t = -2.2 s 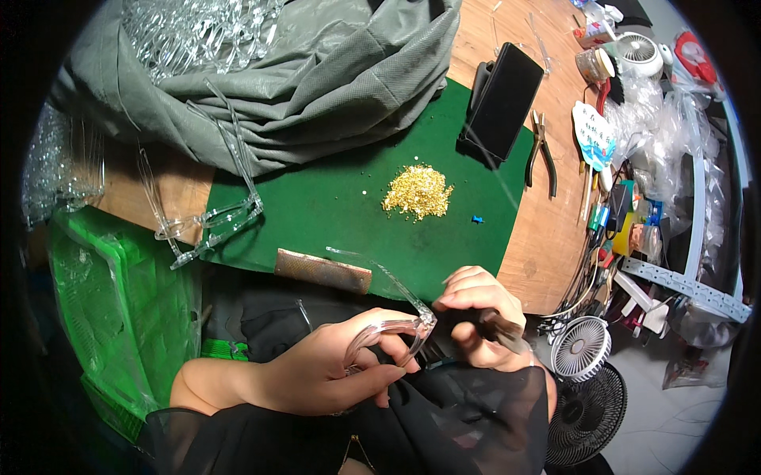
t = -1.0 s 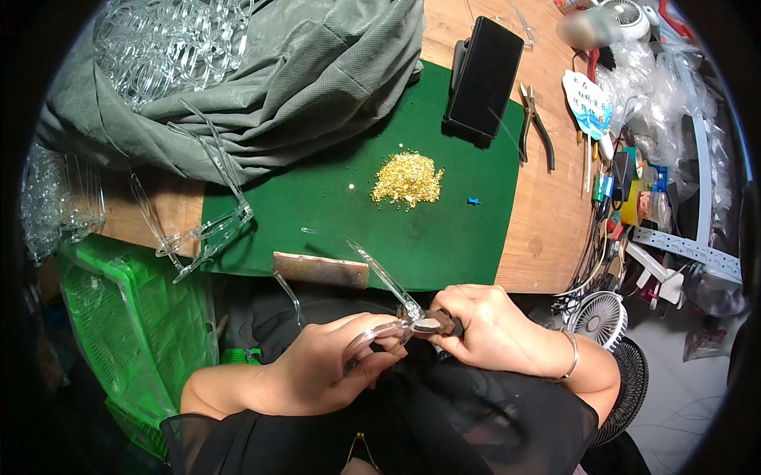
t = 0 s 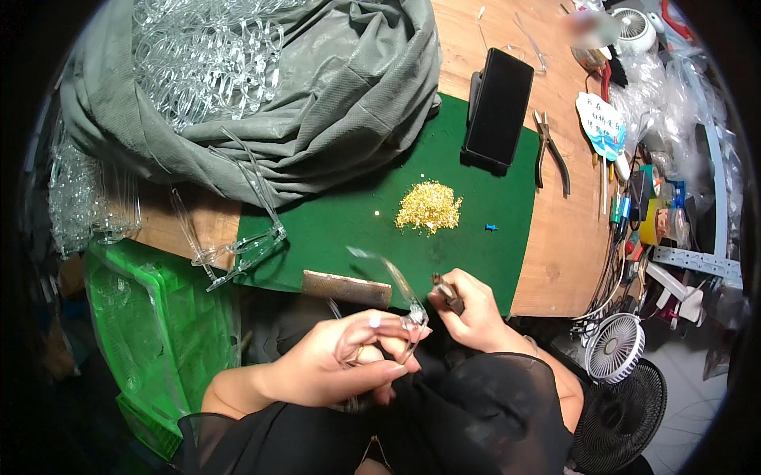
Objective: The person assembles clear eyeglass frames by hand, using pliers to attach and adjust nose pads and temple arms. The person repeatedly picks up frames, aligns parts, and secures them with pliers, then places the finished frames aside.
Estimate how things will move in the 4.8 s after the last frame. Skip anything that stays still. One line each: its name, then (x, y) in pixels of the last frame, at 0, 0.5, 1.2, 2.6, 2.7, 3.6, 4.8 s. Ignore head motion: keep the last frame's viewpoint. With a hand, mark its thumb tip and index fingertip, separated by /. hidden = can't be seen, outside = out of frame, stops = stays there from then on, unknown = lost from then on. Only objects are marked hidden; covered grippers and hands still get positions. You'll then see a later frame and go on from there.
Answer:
clear eyeglass frame: (380, 338) (389, 343) (389, 343) (396, 330) (396, 332) (403, 337) (392, 346)
pliers with padded jaws: (451, 296) (442, 334) (439, 334) (483, 333) (480, 341) (496, 337) (453, 339)
left hand: (396, 371)/(416, 322) (394, 356)/(412, 336) (395, 351)/(414, 333) (411, 360)/(423, 314) (416, 364)/(429, 317) (414, 377)/(429, 332) (397, 383)/(419, 343)
right hand: (440, 305)/(442, 290) (453, 329)/(441, 304) (450, 328)/(438, 307) (431, 304)/(443, 293) (420, 320)/(435, 308) (425, 337)/(438, 320) (460, 350)/(443, 320)

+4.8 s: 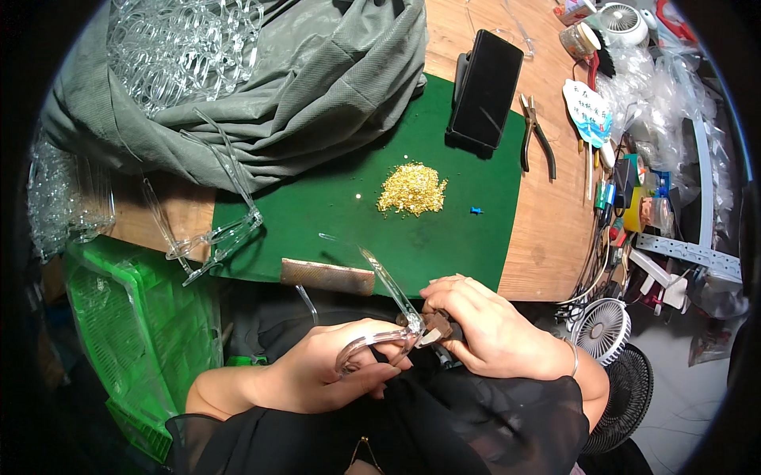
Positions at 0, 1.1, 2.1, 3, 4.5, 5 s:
clear eyeglass frame: (378, 338) (381, 350) (377, 338) (330, 346) (285, 391) (311, 425)
pliers with padded jaws: (441, 328) (431, 346) (423, 335) (437, 262) (378, 312) (418, 395)
left hand: (386, 377)/(406, 334) (363, 376)/(396, 350) (368, 364)/(400, 338) (343, 359)/(386, 297) (278, 399)/(286, 353) (324, 432)/(329, 372)
right hand: (448, 338)/(430, 308) (427, 340)/(431, 326) (428, 334)/(428, 317) (423, 275)/(424, 256) (346, 381)/(343, 351) (394, 428)/(380, 399)

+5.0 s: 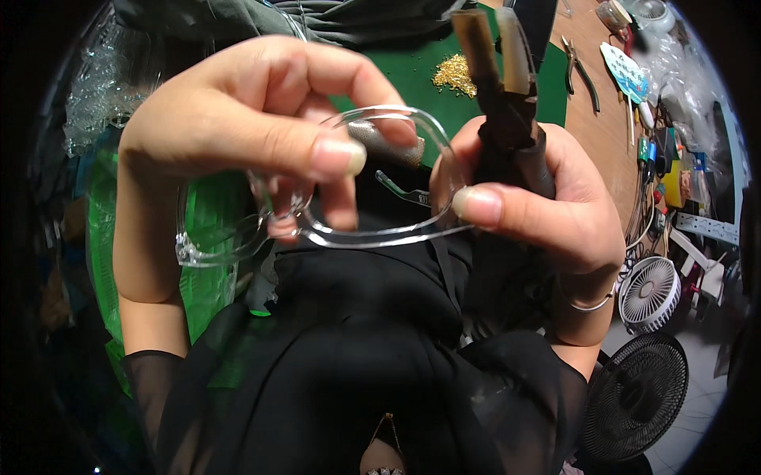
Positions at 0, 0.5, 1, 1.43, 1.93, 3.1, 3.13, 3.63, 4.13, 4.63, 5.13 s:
clear eyeglass frame: (327, 196) (359, 96) (443, 111) (449, 126) (449, 121) (436, 154) (424, 160) (382, 86) (386, 74) (399, 92) (406, 112)
pliers with padded jaws: (509, 125) (527, 132) (493, 232) (493, 233) (484, 235) (512, 166) (505, 172) (455, 133) (475, 117) (497, 104) (530, 152)
left hand: (354, 155)/(380, 125) (318, 21)/(398, 24) (473, 50)/(497, 74) (493, 83)/(501, 101) (490, 73)/(502, 91) (401, 210)/(387, 127) (426, 225)/(423, 140) (365, 167)/(405, 78) (416, 143)/(412, 58) (443, 140)/(437, 74) (453, 156)/(448, 83)
right hand: (469, 209)/(447, 175) (479, 179)/(458, 187) (470, 256)/(463, 243) (476, 260)/(474, 245) (461, 262)/(483, 234) (488, 183)/(479, 177) (476, 193)/(464, 178) (470, 152)/(471, 104) (478, 128)/(479, 110) (480, 122)/(483, 110) (455, 140)/(458, 114)

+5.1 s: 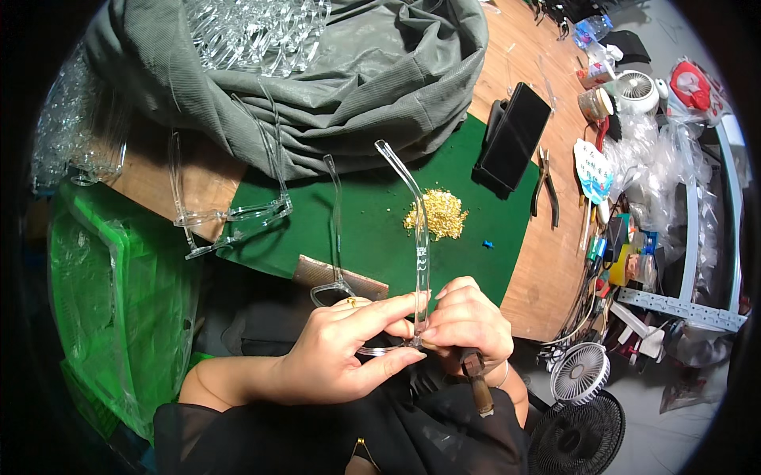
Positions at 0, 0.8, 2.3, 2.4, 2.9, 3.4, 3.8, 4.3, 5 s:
clear eyeglass frame: (380, 315) (382, 320) (385, 329) (386, 329) (378, 328) (381, 323) (379, 321) (380, 320) (355, 282)
pliers with padded jaws: (474, 370) (484, 358) (483, 370) (488, 366) (433, 365) (437, 353) (443, 342) (453, 335) (408, 358)
left hand: (415, 356)/(423, 294) (404, 363)/(421, 300) (406, 375)/(425, 316) (405, 375)/(425, 316) (395, 370)/(418, 308) (398, 361)/(420, 299) (395, 364)/(414, 299) (400, 365)/(414, 300) (392, 316)/(396, 283)
right hand: (418, 344)/(425, 329) (412, 352)/(421, 338) (416, 362)/(429, 350) (422, 361)/(433, 346) (412, 383)/(414, 371) (421, 374)/(428, 363) (422, 362)/(419, 356) (431, 352)/(422, 353) (397, 379)/(375, 391)

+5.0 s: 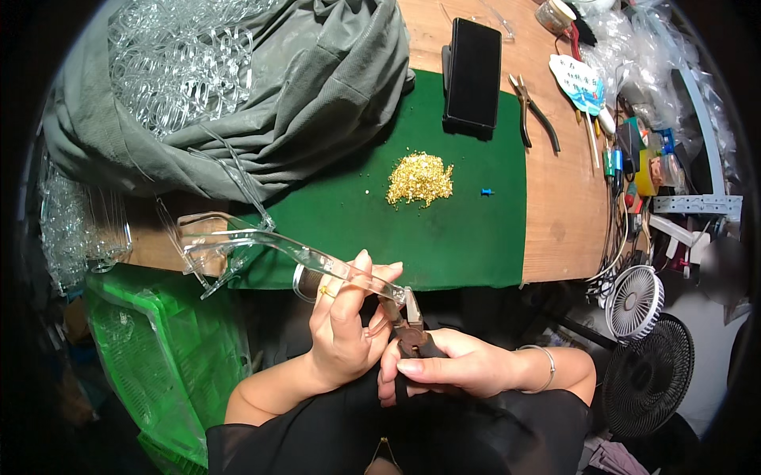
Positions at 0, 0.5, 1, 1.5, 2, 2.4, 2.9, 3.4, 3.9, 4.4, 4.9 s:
clear eyeglass frame: (339, 277) (340, 281) (338, 290) (346, 266) (350, 278) (347, 273) (379, 293) (388, 302) (385, 301) (389, 305) (385, 308)
pliers with padded jaws: (413, 338) (418, 321) (413, 309) (467, 305) (441, 212) (432, 217) (492, 313) (498, 325) (499, 329) (500, 324) (457, 324)
left hand: (393, 298)/(371, 266) (399, 293)/(387, 264) (392, 286)/(385, 236) (407, 284)/(391, 230) (395, 332)/(364, 254) (399, 334)/(371, 257) (425, 331)/(413, 263) (432, 343)/(425, 276) (425, 342)/(422, 275) (425, 349)/(427, 282) (418, 354)/(426, 291)
right hand: (403, 363)/(389, 379) (401, 342)/(397, 366) (392, 323)/(406, 353) (441, 340)/(432, 332) (436, 229)/(439, 220) (430, 224)/(435, 212) (427, 303)/(434, 297) (431, 325)/(441, 310) (431, 325)/(432, 311) (434, 328)/(440, 310) (444, 340)/(442, 320)

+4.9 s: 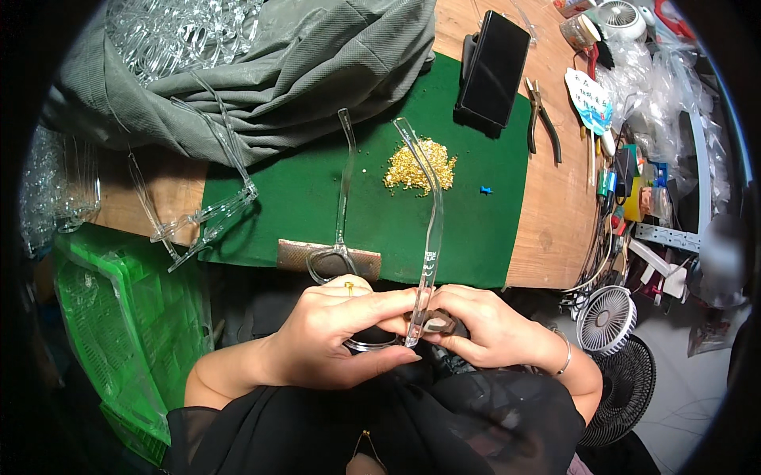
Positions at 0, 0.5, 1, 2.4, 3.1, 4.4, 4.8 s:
clear eyeglass frame: (375, 303) (375, 303) (374, 298) (379, 285) (372, 280) (230, 268) (221, 221)
pliers with padded jaws: (444, 324) (441, 330) (455, 326) (445, 313) (443, 316) (460, 261) (461, 272)
left hand: (405, 354)/(424, 289) (403, 352)/(428, 283) (405, 347)/(425, 276) (410, 329)/(425, 253) (397, 326)/(420, 247) (289, 277)/(265, 247) (246, 237)/(217, 200)
right hand: (429, 339)/(428, 318) (429, 349)/(446, 330) (434, 355)/(433, 344) (440, 331)/(460, 310) (426, 341)/(442, 322) (435, 267)/(440, 258) (432, 271)/(438, 261)

